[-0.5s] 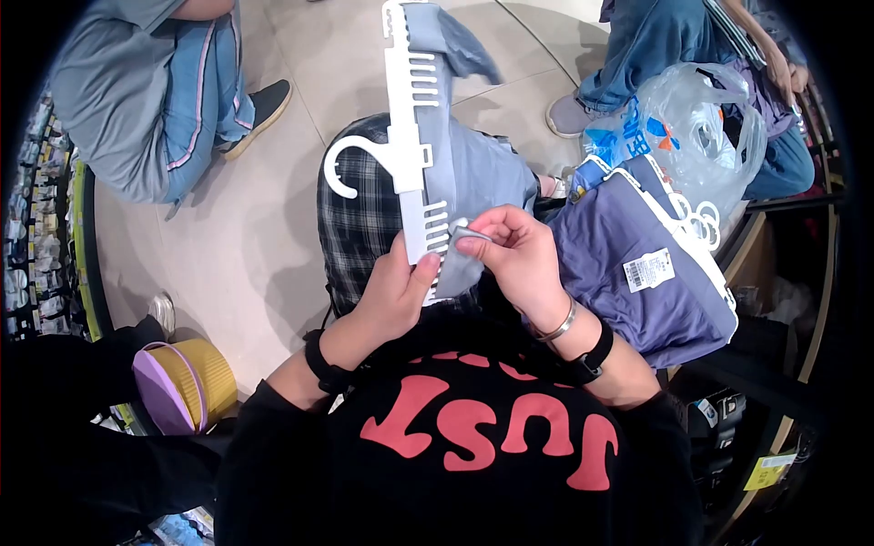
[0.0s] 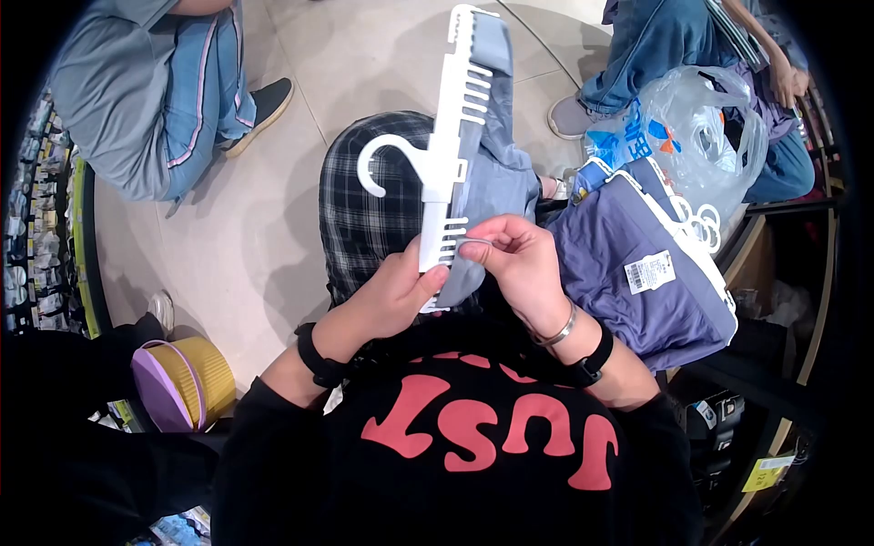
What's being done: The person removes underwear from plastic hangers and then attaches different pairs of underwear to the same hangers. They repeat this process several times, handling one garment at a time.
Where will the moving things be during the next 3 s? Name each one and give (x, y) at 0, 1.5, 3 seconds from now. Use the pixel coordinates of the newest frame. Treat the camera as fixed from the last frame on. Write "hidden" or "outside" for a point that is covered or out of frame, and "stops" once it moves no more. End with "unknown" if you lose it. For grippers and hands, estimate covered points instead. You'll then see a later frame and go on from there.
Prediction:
white plastic hanger: (444, 164) hidden (685, 288)
gray-blue underwear: (492, 177) (760, 449) (609, 345)

